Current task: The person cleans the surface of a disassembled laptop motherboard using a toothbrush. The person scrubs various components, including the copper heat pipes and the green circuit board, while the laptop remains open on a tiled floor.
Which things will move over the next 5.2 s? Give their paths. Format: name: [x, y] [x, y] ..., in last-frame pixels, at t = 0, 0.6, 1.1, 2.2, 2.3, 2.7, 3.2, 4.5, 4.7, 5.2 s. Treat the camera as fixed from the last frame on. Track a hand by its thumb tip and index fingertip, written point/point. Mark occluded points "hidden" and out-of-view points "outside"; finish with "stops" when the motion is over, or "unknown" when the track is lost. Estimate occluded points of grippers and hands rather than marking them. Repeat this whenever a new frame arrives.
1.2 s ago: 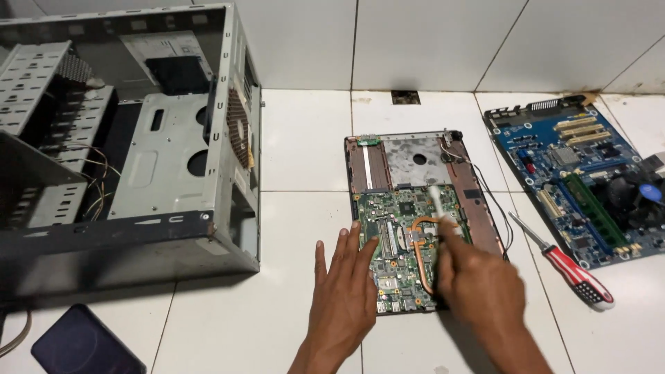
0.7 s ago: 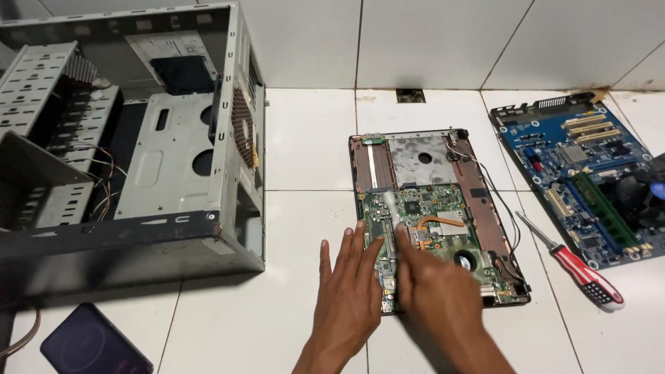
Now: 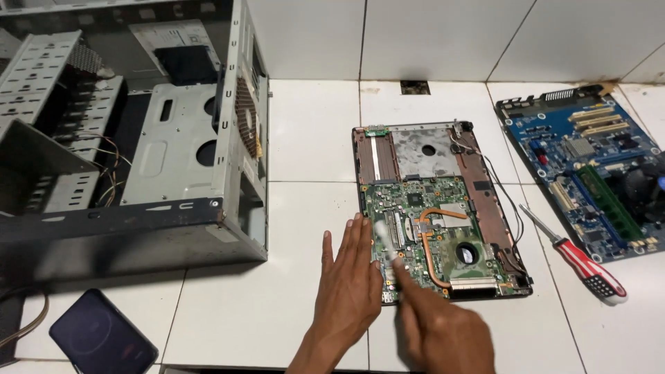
white toothbrush: [390, 249] [384, 214] [430, 204] [399, 235] [400, 243] [411, 257] hidden [448, 282] [452, 290] [417, 274]
right hand: [405, 301]/[396, 261] [392, 255]/[386, 220] [460, 239]/[441, 208] [400, 291]/[403, 250] [407, 299]/[404, 255] [424, 316]/[415, 269] unknown

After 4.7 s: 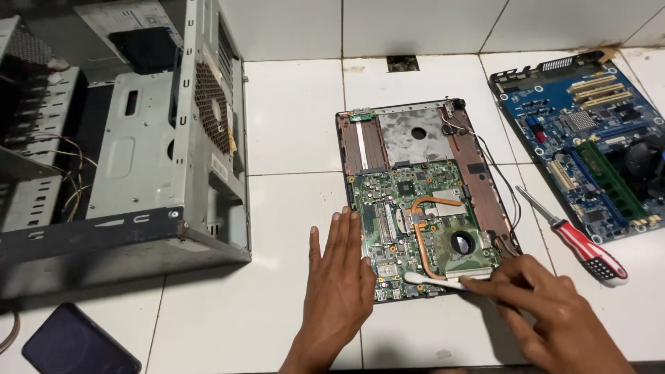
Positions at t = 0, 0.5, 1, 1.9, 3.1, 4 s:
white toothbrush: [447, 284] [409, 270] [430, 281] [442, 305] [428, 311] [454, 318]
left hand: [365, 260]/[356, 214] [365, 261]/[357, 215] [354, 260]/[355, 218] stops
right hand: [509, 303]/[466, 277] [474, 302]/[432, 268] [480, 325]/[451, 283] [488, 340]/[459, 309] [446, 349]/[434, 325] [450, 368]/[466, 337]

